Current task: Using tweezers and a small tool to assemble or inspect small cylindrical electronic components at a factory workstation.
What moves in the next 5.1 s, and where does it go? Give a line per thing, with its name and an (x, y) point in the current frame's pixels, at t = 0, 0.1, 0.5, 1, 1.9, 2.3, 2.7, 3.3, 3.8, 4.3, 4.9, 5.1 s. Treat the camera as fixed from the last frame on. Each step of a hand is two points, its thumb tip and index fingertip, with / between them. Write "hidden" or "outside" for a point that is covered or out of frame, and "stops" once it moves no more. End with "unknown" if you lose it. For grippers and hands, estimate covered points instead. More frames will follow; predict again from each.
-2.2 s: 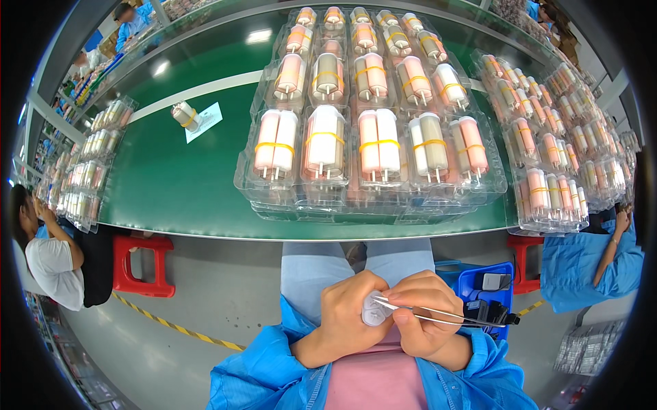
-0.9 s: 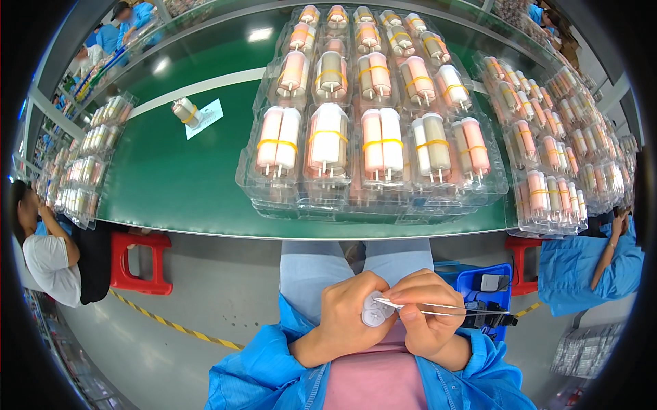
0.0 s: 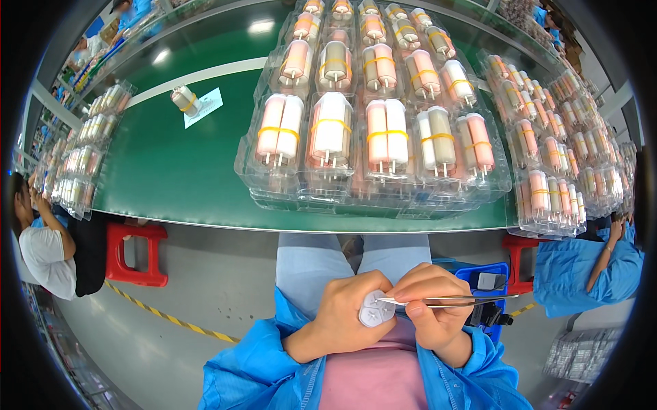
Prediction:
metal tweezers with white tips: (447, 300) (447, 301) (446, 308) (446, 304) (447, 307) (448, 306) (449, 303) (448, 307) (469, 286) (478, 283) (453, 305) (446, 309)
banded three-cylinder bundle with white cap: (376, 309) (376, 309) (376, 310) (375, 310) (377, 312) (377, 312) (377, 313) (379, 312) (380, 309) (387, 296) (377, 300) (377, 299)
right hand: (397, 306)/(399, 295) (396, 308)/(399, 296) (389, 310)/(392, 301) (389, 310)/(392, 299) (392, 313)/(395, 303) (390, 311)/(393, 302) (391, 311)/(394, 300) (389, 310)/(392, 302) (441, 291)/(428, 277) (439, 293)/(438, 266) (400, 317)/(402, 296) (388, 322)/(391, 302)

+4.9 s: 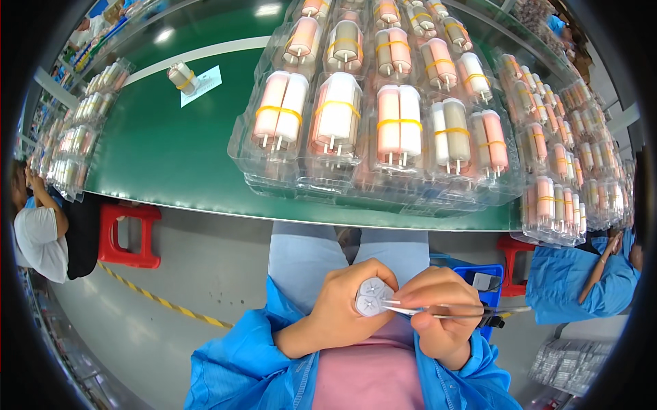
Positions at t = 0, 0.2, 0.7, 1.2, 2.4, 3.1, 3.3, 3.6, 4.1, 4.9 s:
metal tweezers with white tips: (455, 311) (447, 315) (443, 315) (444, 313) (445, 308) (441, 320) (472, 294) (459, 294) (452, 298) (453, 299)
right hand: (399, 319)/(403, 297) (386, 324)/(391, 304) (382, 320)/(387, 304) (386, 317)/(391, 304) (388, 313)/(391, 303) (383, 311)/(385, 302) (415, 303)/(417, 289) (408, 302)/(409, 285) (396, 301)/(399, 288) (395, 305)/(399, 297)

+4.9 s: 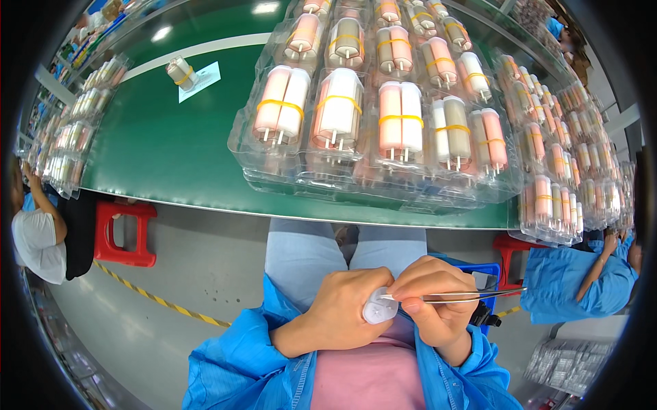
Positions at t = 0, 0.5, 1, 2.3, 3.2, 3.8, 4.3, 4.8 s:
metal tweezers with white tips: (453, 296) (453, 301) (453, 301) (453, 300) (446, 312) (453, 305) (547, 273) (506, 210)
banded three-cylinder bundle with white cap: (380, 305) (374, 306) hidden (377, 307) (374, 303) (375, 312) (326, 282) outside
right hand: (395, 303)/(399, 294) (392, 307)/(396, 295) (390, 307)/(395, 295) (395, 306)/(397, 296) (388, 304)/(391, 294) (395, 313)/(400, 298) (539, 265)/(542, 240) (489, 196)/(496, 181)

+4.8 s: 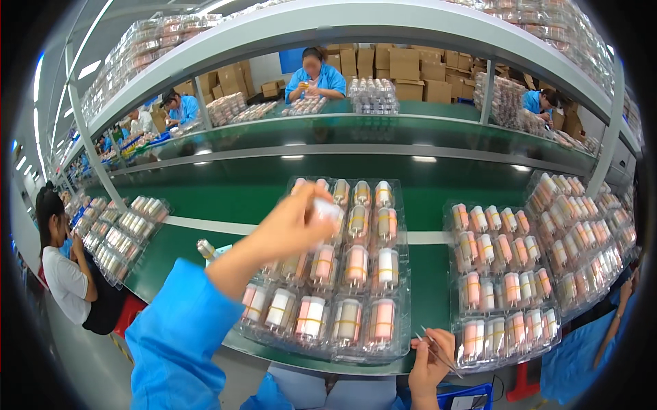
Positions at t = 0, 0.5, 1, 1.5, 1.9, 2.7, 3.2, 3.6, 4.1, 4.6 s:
metal tweezers with white tips: (439, 353) (436, 358) (439, 360) (408, 396) outside (335, 403) (335, 405) (336, 407) outside (347, 409)
banded three-cylinder bundle with white cap: (334, 221) (325, 215) (314, 207) (303, 392) (305, 407) (314, 409) stops
left hand: (331, 230)/(324, 206) (331, 216)/(317, 195) (325, 222)/(312, 193) (321, 400)/(309, 390) outside/(308, 400) outside/(315, 398) outside/(315, 399) outside/(315, 401) outside/(316, 400) (321, 408)/(314, 398)
right hand: (421, 344)/(428, 332) (413, 351)/(420, 338) (417, 351)/(422, 341) (390, 396)/(393, 383) outside/(301, 398) (304, 403)/(306, 395) (304, 404)/(306, 397) (305, 406)/(306, 398) (303, 406)/(304, 399) (312, 407)/(316, 397)

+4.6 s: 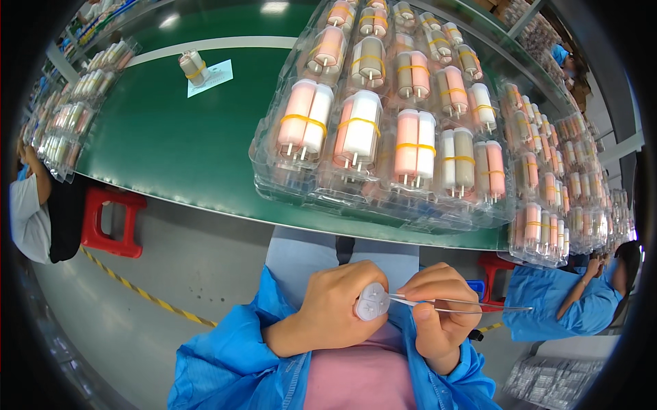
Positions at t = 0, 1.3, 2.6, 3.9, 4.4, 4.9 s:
metal tweezers with white tips: (461, 305) (444, 313) (447, 309) (446, 305) (450, 298) (450, 295)
right hand: (401, 309)/(406, 291) (386, 319)/(391, 301) (390, 312)/(396, 301) (391, 308)/(396, 297) (399, 300)/(402, 288) (397, 295)/(401, 286)

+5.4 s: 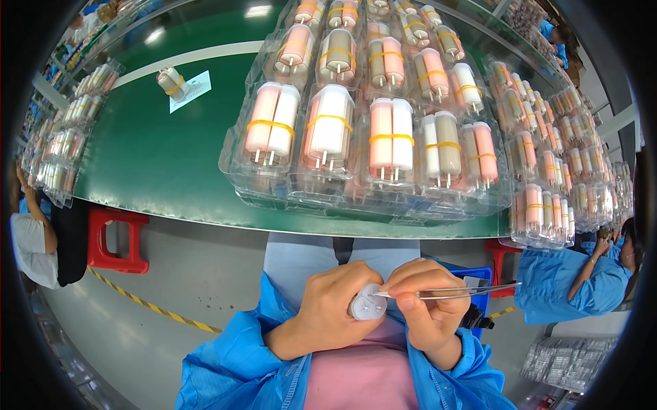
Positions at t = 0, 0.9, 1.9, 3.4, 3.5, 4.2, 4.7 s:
metal tweezers with white tips: (448, 292) (447, 295) (443, 310) (445, 301) (446, 298) (442, 319) (467, 282)
right hand: (392, 296)/(395, 287) (381, 297)/(384, 290) (381, 303)/(388, 294) (383, 301)/(389, 291) (384, 302)/(389, 291) (380, 309)/(385, 301) (409, 292)/(413, 283)

